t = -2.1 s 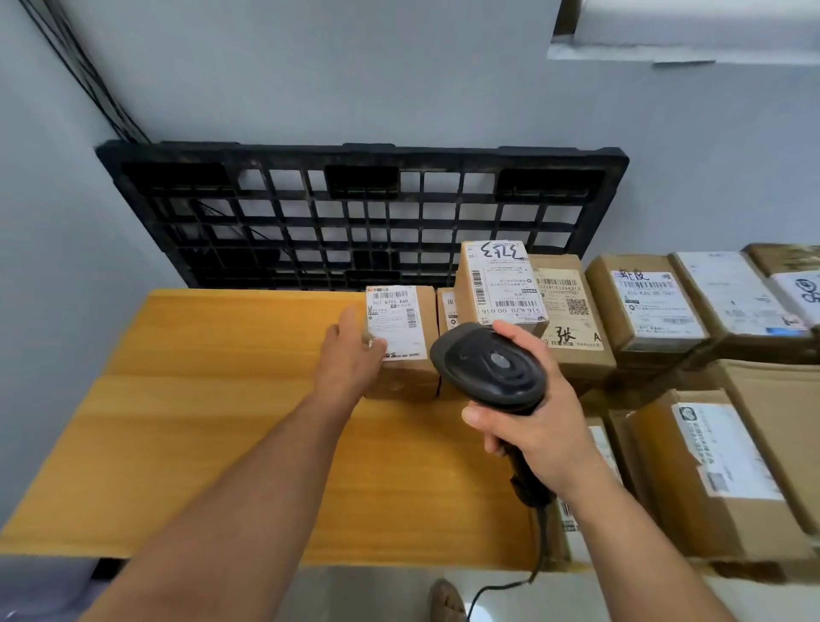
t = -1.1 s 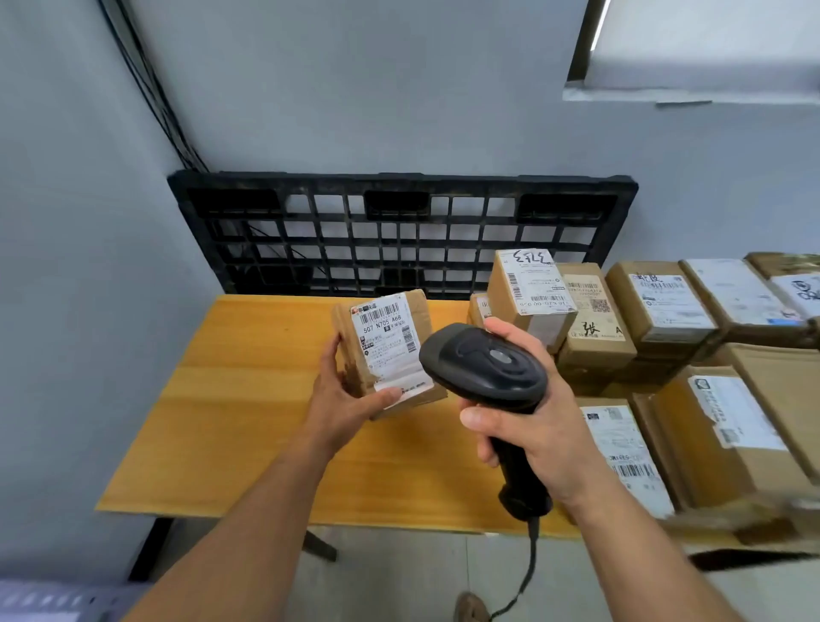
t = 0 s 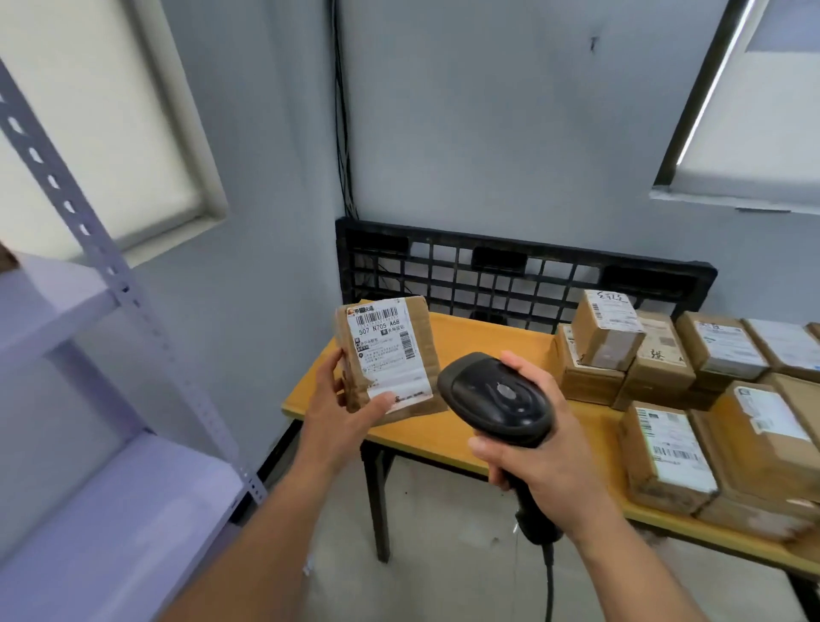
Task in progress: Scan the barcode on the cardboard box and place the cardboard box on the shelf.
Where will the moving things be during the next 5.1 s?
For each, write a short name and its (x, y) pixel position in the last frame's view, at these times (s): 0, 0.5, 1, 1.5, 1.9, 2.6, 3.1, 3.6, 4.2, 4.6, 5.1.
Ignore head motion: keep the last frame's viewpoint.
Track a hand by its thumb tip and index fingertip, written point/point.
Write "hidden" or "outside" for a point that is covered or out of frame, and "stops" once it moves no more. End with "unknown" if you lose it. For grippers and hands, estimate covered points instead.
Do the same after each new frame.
black handheld barcode scanner: (504, 414) (461, 582) outside hidden hidden hidden hidden hidden outside outside (650, 515)
cardboard box with white printed label: (388, 358) (241, 516) outside hidden hidden hidden hidden hidden hidden hidden hidden
left hand: (393, 400)/(349, 349) (244, 563)/(175, 481) outside unknown
right hand: (466, 455)/(492, 361) outside/(437, 497) outside unknown

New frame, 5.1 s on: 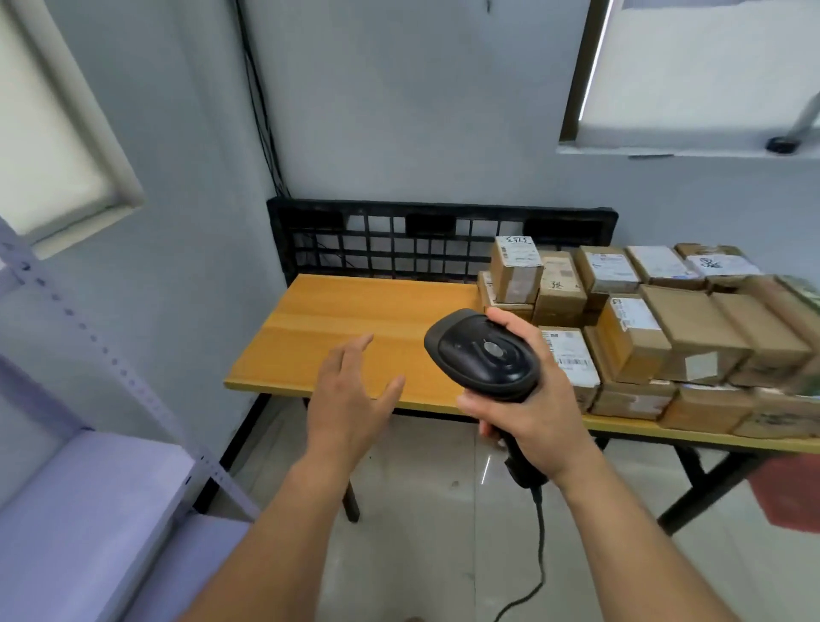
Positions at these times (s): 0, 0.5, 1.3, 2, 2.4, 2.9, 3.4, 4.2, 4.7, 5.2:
black handheld barcode scanner: (491, 368) (532, 277) (561, 244) (556, 264) (541, 257) (520, 249) (515, 267) (491, 329) (375, 446) outside
cardboard box with handwritten 3753: (515, 268) (515, 268) (512, 265) (517, 263) (497, 255) (447, 233) (442, 233) (377, 275) (187, 401) outside
left hand: (399, 374)/(369, 329) (441, 283)/(423, 258) (515, 255)/(494, 245) (530, 273)/(505, 250) (506, 279)/(478, 241) (456, 265)/(419, 220) (445, 270)/(412, 220) (394, 324)/(339, 268) (229, 491)/(118, 411) unknown
right hand: (457, 407)/(482, 311) (504, 300)/(533, 235) (541, 260)/(558, 217) (535, 275)/(562, 234) (519, 268)/(546, 224) (493, 268)/(523, 212) (486, 289)/(514, 226) (462, 364)/(479, 279) (342, 512)/(352, 370) outside

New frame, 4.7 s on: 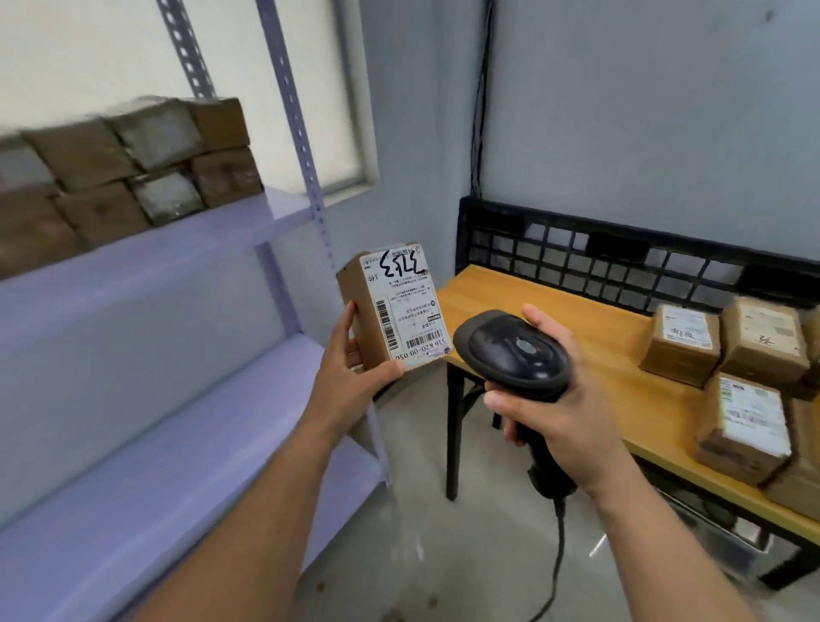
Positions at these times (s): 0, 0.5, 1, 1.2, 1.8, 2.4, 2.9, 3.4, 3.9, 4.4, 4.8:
black handheld barcode scanner: (519, 369) (283, 367) outside outside outside outside outside (27, 441) (410, 419) (713, 446) outside
cardboard box with handwritten 3753: (395, 308) (124, 299) outside outside outside outside outside hidden hidden hidden hidden
left hand: (408, 368)/(359, 299) (146, 376)/(56, 301) outside outside outside outside outside (18, 442)/outside (343, 403)/(310, 347) (580, 400)/(547, 340) (691, 387)/(664, 343)
right hand: (480, 406)/(519, 309) (258, 416)/(266, 299) outside outside outside outside outside (3, 492)/(1, 374) (371, 457)/(407, 351) (646, 466)/(727, 376) (800, 434)/outside

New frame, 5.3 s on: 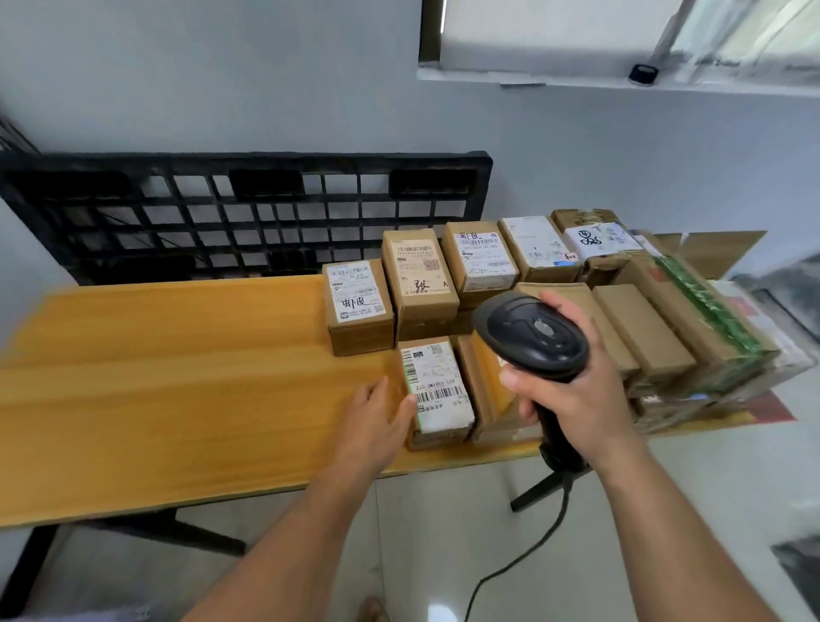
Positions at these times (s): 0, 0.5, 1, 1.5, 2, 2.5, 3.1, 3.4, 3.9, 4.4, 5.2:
black handheld barcode scanner: (536, 350) (536, 339) (537, 343) (580, 391) (638, 469) (644, 509) outside hidden hidden hidden hidden
cardboard box with green-striped label: (433, 391) (439, 381) (413, 377) (354, 329) (355, 340) (322, 378) outside hidden hidden hidden hidden
left hand: (412, 391)/(386, 373) (424, 382)/(407, 367) (426, 420)/(370, 366) (379, 388)/(292, 314) (388, 407)/(287, 323) (366, 455)/(235, 373) outside unknown
right hand: (503, 381)/(535, 294) (504, 365)/(531, 288) (508, 372)/(527, 290) (553, 444)/(557, 307) (630, 550)/(586, 383) (625, 598)/(596, 419) outside unknown

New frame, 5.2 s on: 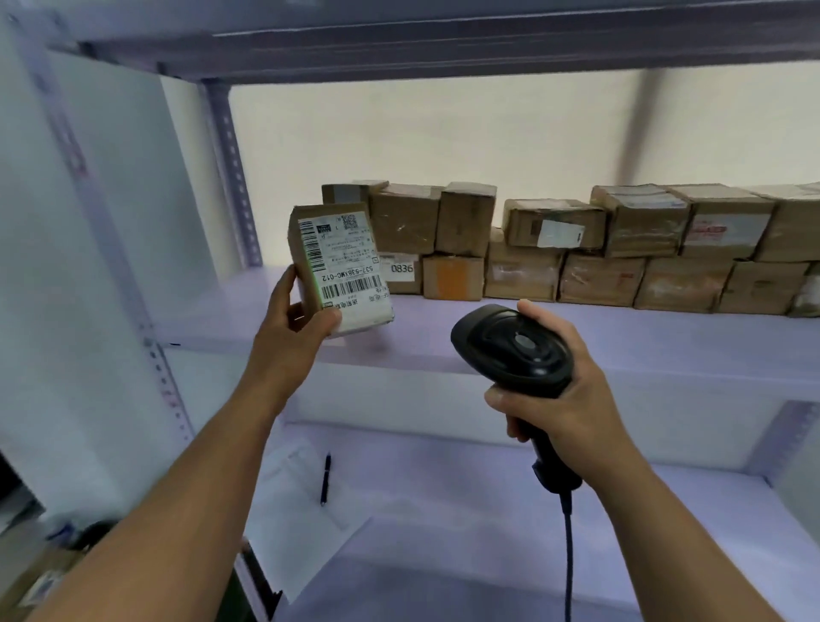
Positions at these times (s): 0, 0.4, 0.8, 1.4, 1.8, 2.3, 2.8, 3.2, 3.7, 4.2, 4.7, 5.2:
black handheld barcode scanner: (520, 364) (387, 300) (347, 287) (338, 288) (343, 290) (416, 333) (687, 499) outside hidden hidden hidden hidden
cardboard box with green-striped label: (340, 268) (269, 276) (283, 272) (301, 257) (299, 258) (298, 259) (298, 259) hidden hidden hidden hidden hidden
left hand: (336, 311)/(304, 261) (245, 269)/(227, 243) (270, 271)/(266, 245) (273, 259)/(285, 235) (275, 260)/(276, 226) (344, 298)/(327, 260) (572, 422)/(544, 357) outside outside unknown
right hand: (489, 400)/(516, 306) (366, 330)/(384, 254) (328, 313)/(349, 246) (323, 312)/(337, 250) (319, 314)/(344, 251) (393, 361)/(418, 284) (630, 523)/(700, 426) outside unknown

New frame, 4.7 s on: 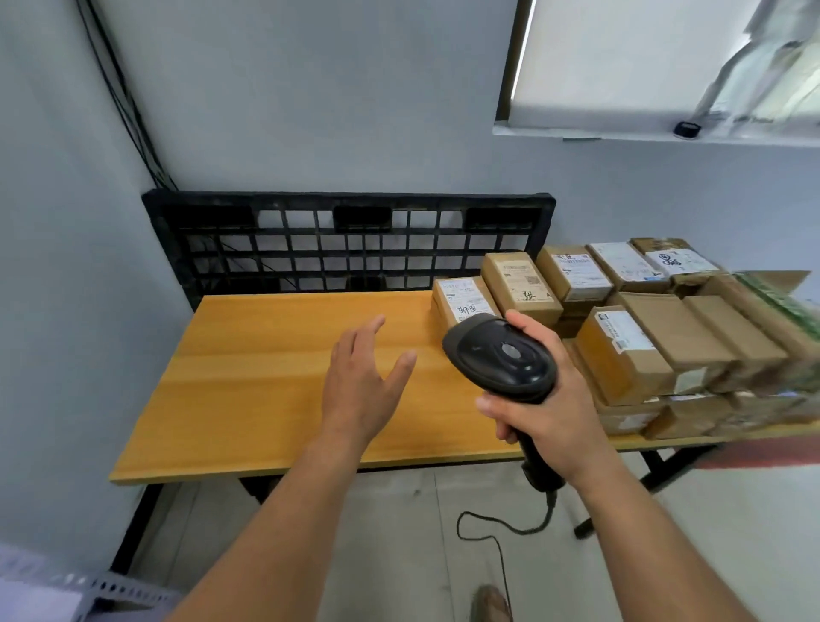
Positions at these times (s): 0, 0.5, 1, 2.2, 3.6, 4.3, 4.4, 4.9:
black handheld barcode scanner: (507, 372) (545, 292) (515, 264) (493, 284) (406, 416) outside outside hidden
cardboard box with handwritten Chinese characters on white label: (463, 307) (463, 307) (468, 312) (401, 290) (302, 385) outside outside hidden
left hand: (408, 351)/(379, 313) (445, 303)/(423, 283) (452, 307)/(443, 315) (414, 318)/(362, 277) (317, 428)/(245, 368) outside outside unknown
right hand: (476, 404)/(502, 315) (519, 316)/(544, 249) (498, 276)/(510, 238) (475, 307)/(483, 248) (370, 477)/(384, 354) outside unknown

